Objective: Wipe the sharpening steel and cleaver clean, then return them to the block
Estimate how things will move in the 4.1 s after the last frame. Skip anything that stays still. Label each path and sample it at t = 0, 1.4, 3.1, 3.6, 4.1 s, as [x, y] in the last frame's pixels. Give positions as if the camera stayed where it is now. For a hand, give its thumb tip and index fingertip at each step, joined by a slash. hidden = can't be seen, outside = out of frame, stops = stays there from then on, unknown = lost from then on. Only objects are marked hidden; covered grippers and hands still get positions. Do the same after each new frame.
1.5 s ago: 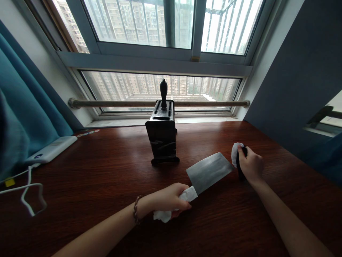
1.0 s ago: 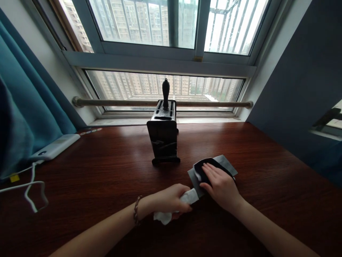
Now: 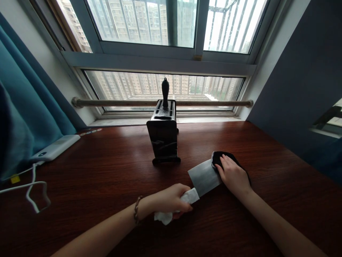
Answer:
steel cleaver with tissue-wrapped handle: [203, 179] [196, 181] [200, 182] stops
black and white wiping cloth: [224, 159] [207, 170] [226, 172] [226, 172] hidden
right hand: [218, 165]/[221, 157] [206, 183]/[200, 174] unknown

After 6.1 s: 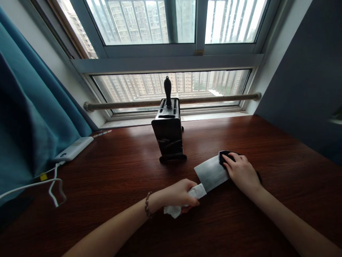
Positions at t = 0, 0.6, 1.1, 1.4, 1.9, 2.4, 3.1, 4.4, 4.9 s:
black and white wiping cloth: [227, 158] [205, 181] [231, 156] [217, 163] [221, 159] [217, 163] [216, 162] [217, 163] [222, 160]
right hand: [226, 163]/[223, 156] [210, 191]/[202, 189] [233, 159]/[232, 156] [221, 168]/[216, 163] [223, 164]/[219, 159] [219, 169]/[215, 164] [217, 168]/[213, 163] [219, 164]/[215, 161] [223, 164]/[221, 159]

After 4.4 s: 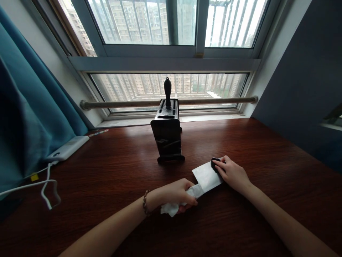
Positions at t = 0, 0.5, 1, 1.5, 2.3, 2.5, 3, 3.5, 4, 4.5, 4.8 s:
steel cleaver with tissue-wrapped handle: [206, 177] [206, 177] [206, 168] [206, 177] [205, 168] [206, 168] [205, 167] [206, 177] [201, 179] [207, 176] [206, 177]
black and white wiping cloth: [215, 163] [220, 161] [200, 173] [219, 161] [200, 173] [200, 172] [199, 173] [222, 160] [204, 173] [221, 161] [220, 162]
right hand: [217, 165]/[213, 162] [221, 165]/[219, 160] [204, 181]/[197, 174] [221, 164]/[218, 159] [205, 178]/[197, 172] [205, 177]/[196, 171] [205, 178]/[196, 172] [224, 163]/[222, 158] [209, 178]/[202, 169] [224, 164]/[221, 159] [222, 166]/[218, 160]

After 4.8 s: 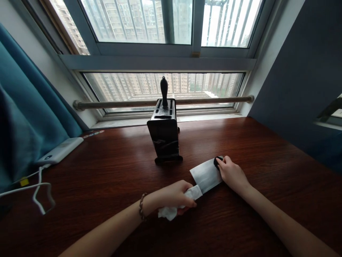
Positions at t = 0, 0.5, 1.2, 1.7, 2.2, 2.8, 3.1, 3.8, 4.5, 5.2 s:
steel cleaver with tissue-wrapped handle: [204, 177] [201, 179] [202, 170] [200, 181] [202, 179] [206, 171] [208, 171] [205, 166] [202, 174] [204, 174]
black and white wiping cloth: [217, 161] [206, 167] [198, 174] [198, 172] [205, 167] [246, 157] [243, 161] [234, 171] [209, 164] [217, 156]
left hand: [195, 208]/[191, 205] [195, 210]/[190, 206] [195, 210]/[190, 205] [194, 211]/[192, 206] [195, 209]/[191, 205] [195, 204]/[191, 202] [182, 194]/[190, 207] [191, 189]/[194, 192] [194, 183]/[190, 184] [194, 180]/[189, 186]
right hand: [219, 166]/[216, 160] [210, 171]/[205, 166] [205, 178]/[196, 172] [204, 179]/[195, 171] [209, 172]/[203, 165] [245, 143]/[241, 139] unknown

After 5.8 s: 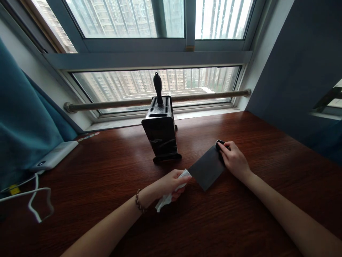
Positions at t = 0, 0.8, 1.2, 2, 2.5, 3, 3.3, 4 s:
steel cleaver with tissue-wrapped handle: [203, 171] [203, 169] [199, 174] [200, 169] [202, 165] [203, 161] [200, 170] [199, 171]
black and white wiping cloth: [220, 146] [219, 148] [202, 166] [214, 160] [198, 180] [197, 170] [206, 158] [203, 158]
right hand: [222, 151]/[219, 143] [222, 152]/[217, 144] [209, 172]/[200, 162] [217, 161]/[212, 158] [205, 190]/[195, 185] [203, 176]/[194, 168] [209, 167]/[199, 158] [208, 166]/[198, 157]

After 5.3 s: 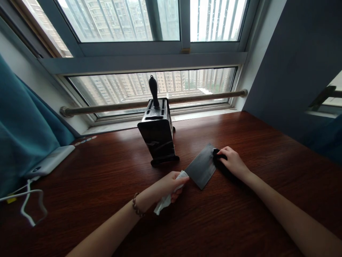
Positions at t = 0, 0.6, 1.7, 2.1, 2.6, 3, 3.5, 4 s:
black and white wiping cloth: [221, 161] [217, 175] [210, 176] [218, 166] [221, 162] [205, 162] [201, 161] [214, 153]
right hand: [220, 158]/[217, 157] [213, 170]/[213, 169] [206, 179]/[204, 170] [213, 163]/[213, 156] [219, 157]/[217, 153] [209, 167]/[202, 161] [205, 170]/[195, 162] [216, 155]/[211, 146]

